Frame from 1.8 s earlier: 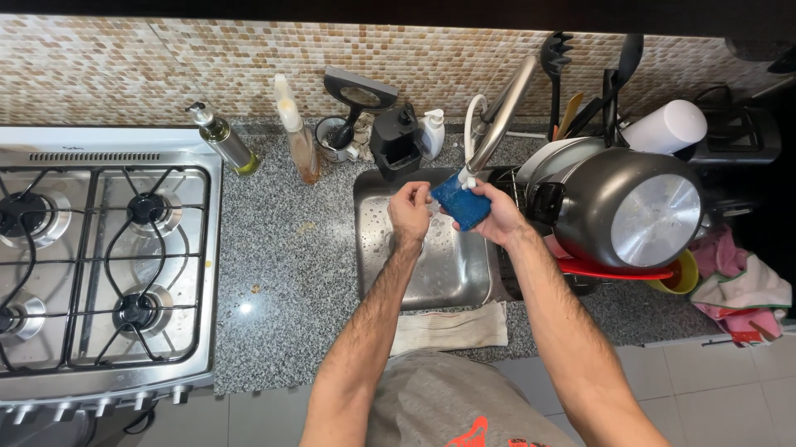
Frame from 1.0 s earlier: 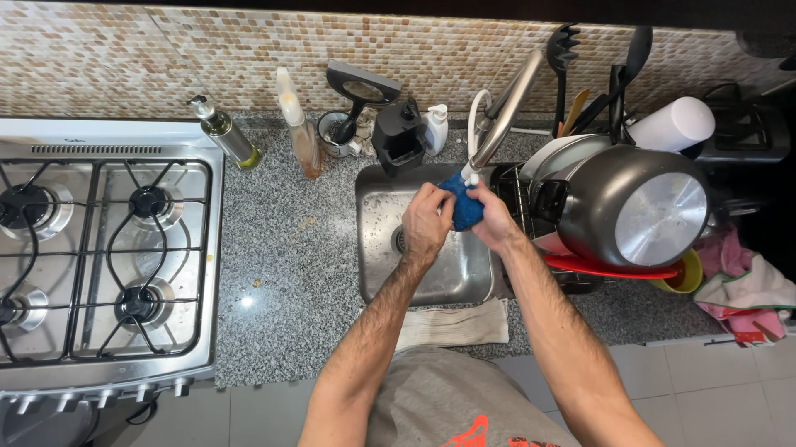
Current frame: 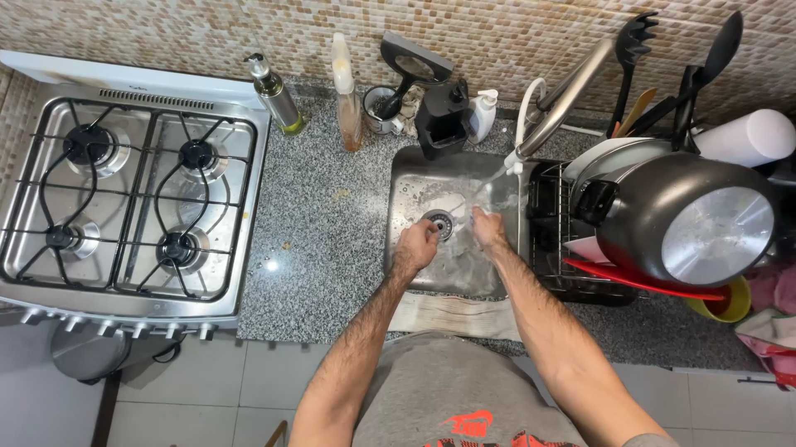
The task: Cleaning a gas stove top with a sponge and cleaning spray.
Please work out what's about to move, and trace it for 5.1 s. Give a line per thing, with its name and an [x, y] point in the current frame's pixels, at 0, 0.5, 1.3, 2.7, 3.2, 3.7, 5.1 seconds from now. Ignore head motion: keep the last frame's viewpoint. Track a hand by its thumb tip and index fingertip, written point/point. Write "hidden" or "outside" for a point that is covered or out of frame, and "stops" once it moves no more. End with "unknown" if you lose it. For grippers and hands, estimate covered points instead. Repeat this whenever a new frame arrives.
blue sponge: [483, 211] [471, 227] [491, 217] [446, 249] [397, 244] [331, 246] [407, 268]
black wire stove grate: [187, 205] [187, 205] [187, 205] [187, 205] [187, 205] [187, 205] [234, 245]
left hand: [436, 237]/[437, 233] [429, 236]/[429, 231] [438, 244]/[445, 212] [390, 280]/[393, 271] [320, 265]/[320, 244] [158, 230]/[135, 203] [180, 270]/[178, 302]
right hand: [471, 207]/[472, 224] [471, 197]/[468, 210] [502, 190]/[484, 204] [452, 231]/[438, 225] [399, 228]/[399, 219] [336, 228]/[336, 224] [410, 253]/[412, 245]

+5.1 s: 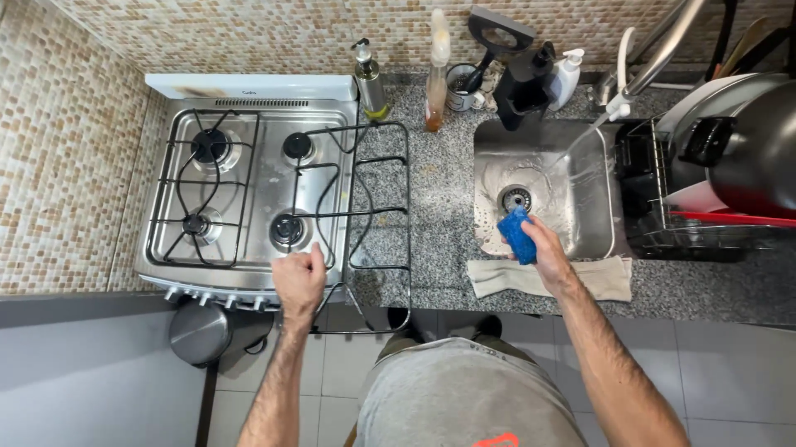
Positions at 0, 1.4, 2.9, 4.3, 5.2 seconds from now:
blue sponge: [517, 235] [496, 234] [444, 241] [542, 265] [561, 277]
black wire stove grate: [352, 226] [439, 209] stops
black wire stove grate: [205, 187] [205, 187] [186, 187] [438, 210] [437, 210]
left hand: [320, 245]/[318, 275] [393, 230]/[386, 233] [153, 226]/[151, 247] [418, 262]/[398, 274] [400, 243]/[399, 245]
right hand: [522, 218]/[518, 214] [486, 235]/[488, 223] [385, 253]/[398, 237] [525, 280]/[545, 245] [570, 166]/[569, 153]

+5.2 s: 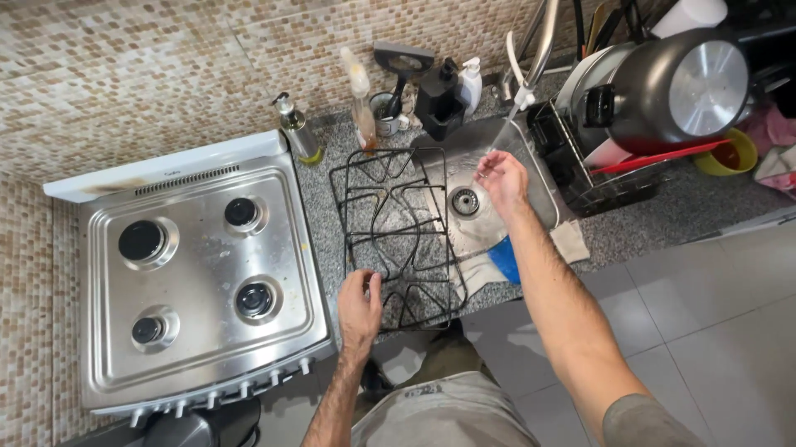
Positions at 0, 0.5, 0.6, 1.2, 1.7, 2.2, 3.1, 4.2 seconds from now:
black wire stove grate: [397, 236] [424, 219] stops
spray bottle of orange cleaner: [363, 112] [363, 112] [363, 112] [363, 112] [363, 112] [363, 112] [363, 112] [386, 238]
metal tap handle: [505, 89] [512, 88] [513, 88] [521, 86] [525, 82] [531, 76] hidden [484, 90]
left hand: [378, 276]/[377, 279] [517, 103]/[533, 109] [532, 86]/[549, 94] [501, 150]/[503, 157] [507, 149]/[513, 145] [502, 154]/[508, 143] [484, 184]/[462, 148] [403, 284]/[362, 239]
right hand: [496, 166]/[491, 156] [532, 90]/[531, 106] [537, 96]/[525, 106] [506, 92]/[503, 92] [525, 129]/[512, 115] [524, 69]/[523, 76] [457, 142]/[448, 117] [300, 262]/[301, 237]

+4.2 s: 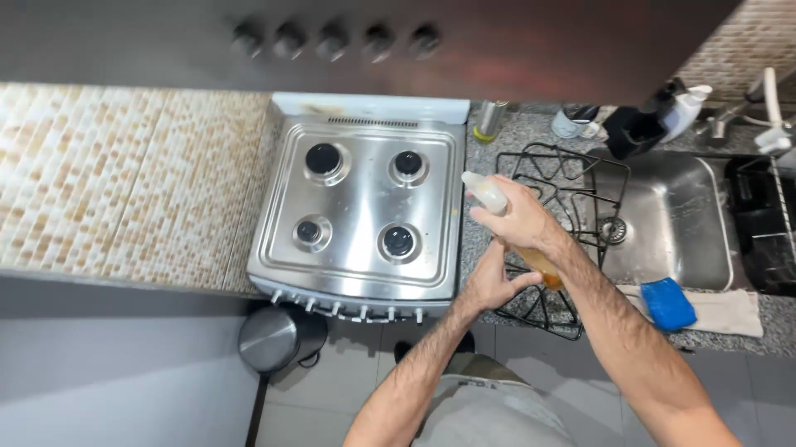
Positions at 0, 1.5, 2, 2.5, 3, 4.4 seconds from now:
spray bottle of orange cleaner: [520, 238] [424, 208] [491, 286] [439, 312] [360, 290] [457, 202]
left hand: [544, 283]/[517, 227] [362, 270]/[365, 260] [341, 264]/[345, 254] [305, 212]/[316, 204] [265, 194]/[286, 190] [298, 173]/[309, 171]
right hand: [471, 220]/[477, 200] [380, 156]/[394, 172] [445, 235]/[463, 248] [383, 269]/[404, 284] [297, 269]/[324, 272] [437, 126]/[449, 152]

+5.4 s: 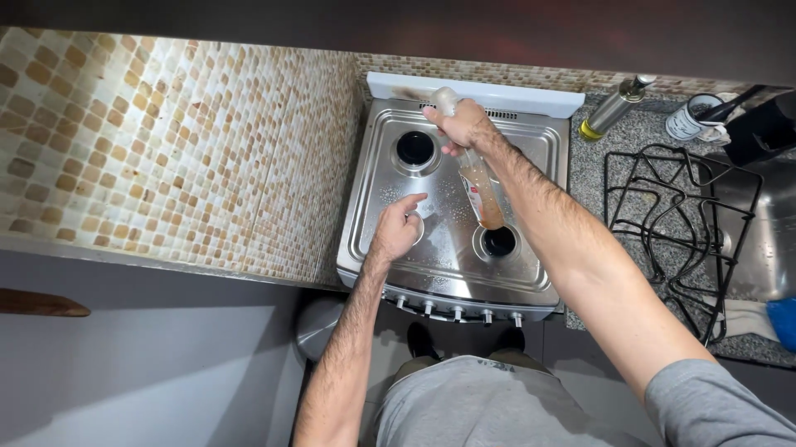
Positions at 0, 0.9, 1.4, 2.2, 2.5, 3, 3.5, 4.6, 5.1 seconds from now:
blue sponge: [784, 323] [784, 323] [784, 323] [784, 323] [794, 356] [621, 265] [499, 260] [490, 290] [493, 275]
spray bottle of orange cleaner: [474, 171] [705, 259] [693, 137] [635, 148] stops
left hand: [410, 219]/[426, 197] [485, 219]/[503, 209] [615, 225]/[614, 212] [639, 245]/[648, 214] [659, 264]/[675, 235] [498, 251]/[514, 224] [397, 276]/[413, 263] [361, 291]/[354, 278] [361, 288]/[352, 279]
right hand: [430, 113]/[443, 132] [773, 185]/[746, 189] [731, 100]/[734, 108] [758, 317]/[769, 304] [738, 365]/[776, 339] [588, 270]/[596, 247] [488, 281]/[501, 262] [485, 296]/[495, 287] [497, 282]/[502, 263]

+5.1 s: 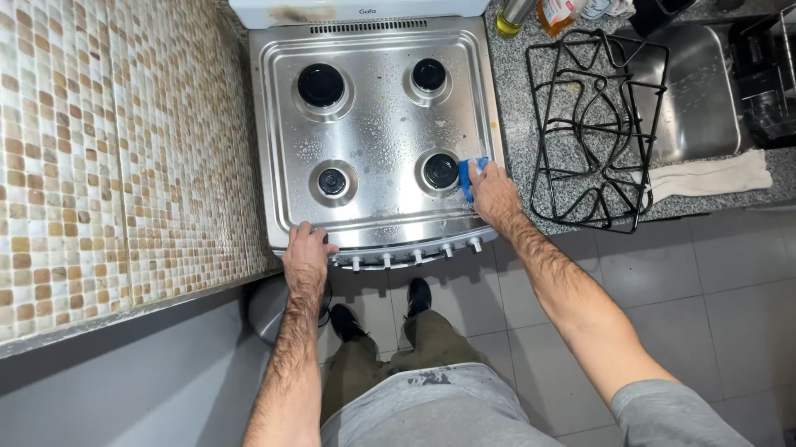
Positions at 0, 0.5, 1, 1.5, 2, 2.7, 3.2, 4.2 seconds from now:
blue sponge: [471, 178] [437, 206] [472, 192] [445, 201] [402, 215] [389, 185] [382, 176] [355, 131]
left hand: [337, 245]/[324, 240] [337, 245]/[325, 238] [335, 248]/[323, 240] [323, 244]/[310, 242] [321, 245]/[316, 249] [316, 246]/[311, 247] [324, 246]/[314, 244] [316, 242]/[312, 239]
right hand: [471, 186]/[469, 165] [442, 215]/[438, 205] [481, 203]/[480, 199] [452, 212]/[453, 207] [406, 229]/[404, 220] [398, 206]/[394, 187] [392, 197]/[378, 179] [364, 150]/[352, 140]

